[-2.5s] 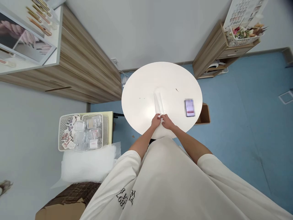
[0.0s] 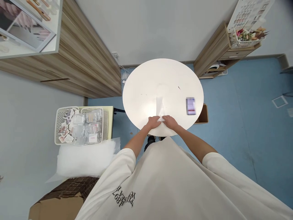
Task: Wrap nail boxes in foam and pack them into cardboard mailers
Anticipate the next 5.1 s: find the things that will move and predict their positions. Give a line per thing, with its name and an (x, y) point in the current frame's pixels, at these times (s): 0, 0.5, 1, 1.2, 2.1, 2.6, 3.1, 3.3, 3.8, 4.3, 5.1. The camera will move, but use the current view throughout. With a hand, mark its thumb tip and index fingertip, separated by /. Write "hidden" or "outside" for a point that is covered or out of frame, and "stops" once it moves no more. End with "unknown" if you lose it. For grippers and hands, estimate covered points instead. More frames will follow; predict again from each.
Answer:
white foam-wrapped nail box: (160, 110) (159, 108) (160, 107) (160, 108) (157, 111) (157, 113) (153, 110) (145, 108) (134, 105) stops
left hand: (159, 122)/(161, 119) (158, 119)/(157, 110) (157, 117)/(159, 111) (157, 118)/(159, 112) (156, 122)/(159, 115) (156, 125)/(159, 117) (151, 122)/(154, 113) (143, 119)/(146, 111) (129, 115)/(132, 106) (130, 117)/(132, 107) (127, 159)/(122, 149)
right hand: (164, 121)/(162, 119) (162, 112)/(162, 110) (164, 116)/(161, 111) (164, 119)/(161, 113) (161, 112)/(160, 111) (163, 119)/(160, 115) (157, 119)/(154, 113) (149, 117)/(147, 110) (136, 113)/(134, 106) (145, 113)/(142, 113) (133, 145)/(130, 143)

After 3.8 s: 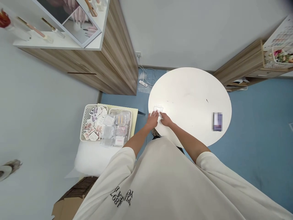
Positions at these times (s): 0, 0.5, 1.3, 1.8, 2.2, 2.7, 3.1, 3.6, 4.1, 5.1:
brown cardboard mailer box: (69, 209) (69, 209) (69, 209) (69, 209) (83, 205) (84, 203) (79, 209) outside (81, 192) (191, 127)
left hand: (156, 121)/(159, 113) (157, 123)/(160, 114) (153, 168)/(149, 157) (115, 219)/(109, 214) outside outside outside outside outside (186, 147)/(188, 138)
right hand: (162, 120)/(160, 112) (173, 122)/(169, 122) (162, 154)/(158, 152) (122, 203)/(117, 202) (106, 216)/(100, 212) (103, 215)/(102, 204) (100, 216)/(99, 208) outside (106, 210)/(86, 214) (203, 141)/(198, 132)

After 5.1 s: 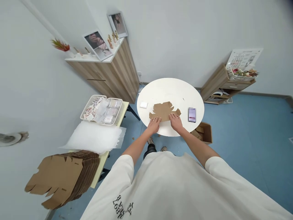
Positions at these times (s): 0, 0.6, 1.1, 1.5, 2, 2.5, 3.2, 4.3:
brown cardboard mailer box: (164, 111) (164, 106) stops
left hand: (158, 125)/(161, 118) (156, 117)/(160, 115) (157, 116)/(160, 113) (162, 114)/(163, 114) (160, 115)/(164, 111) (161, 115)/(164, 113) (160, 114)/(163, 111) (158, 112)/(159, 105)
right hand: (172, 121)/(169, 115) (169, 119)/(168, 115) (167, 116)/(167, 115) (168, 113)/(168, 114) (173, 104)/(172, 104) (175, 106)/(173, 106) (165, 114)/(168, 107) (165, 114)/(168, 106)

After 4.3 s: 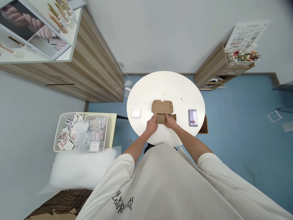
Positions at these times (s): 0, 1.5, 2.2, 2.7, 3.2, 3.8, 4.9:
right hand: (164, 123)/(166, 113) (164, 124)/(167, 113) (173, 121)/(176, 113) (171, 121)/(171, 116) (168, 121)/(168, 113) (170, 122)/(169, 122) (167, 124)/(166, 115)

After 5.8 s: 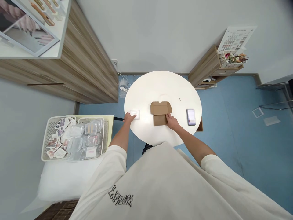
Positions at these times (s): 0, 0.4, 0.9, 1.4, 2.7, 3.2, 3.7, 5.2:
white foam-wrapped nail box: (135, 114) (138, 115) (162, 119) (168, 120) (168, 117) (168, 117) (168, 117) hidden
left hand: (136, 115)/(131, 114) (136, 116)/(134, 115) (157, 119)/(157, 116) (163, 119)/(164, 115) (152, 110)/(152, 109) (156, 111)/(156, 111) (151, 101)/(155, 106) (157, 122)/(156, 112)
right hand: (167, 124)/(165, 115) (167, 124)/(165, 116) (167, 124)/(166, 115) (168, 124)/(166, 115) (171, 111)/(171, 108) (171, 110)/(170, 111) (180, 105)/(173, 107) (172, 123)/(171, 114)

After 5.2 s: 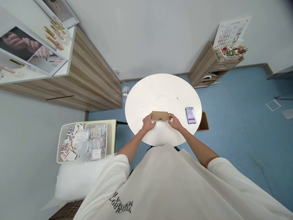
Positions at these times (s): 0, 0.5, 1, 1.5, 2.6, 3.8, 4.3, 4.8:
brown cardboard mailer box: (161, 116) (161, 113) (161, 113) (161, 113) (161, 112) (160, 117) (160, 122) (160, 125)
left hand: (155, 122)/(153, 113) (153, 113)/(153, 109) (153, 114)/(155, 109) (152, 114)/(155, 110) (153, 113)/(154, 111) (153, 118)/(153, 115) (153, 125)/(153, 121) (155, 129)/(155, 126)
right hand: (169, 122)/(168, 114) (169, 114)/(168, 110) (169, 114)/(168, 109) (170, 113)/(168, 109) (169, 114)/(168, 109) (169, 118)/(167, 117) (167, 125)/(167, 121) (167, 130)/(166, 127)

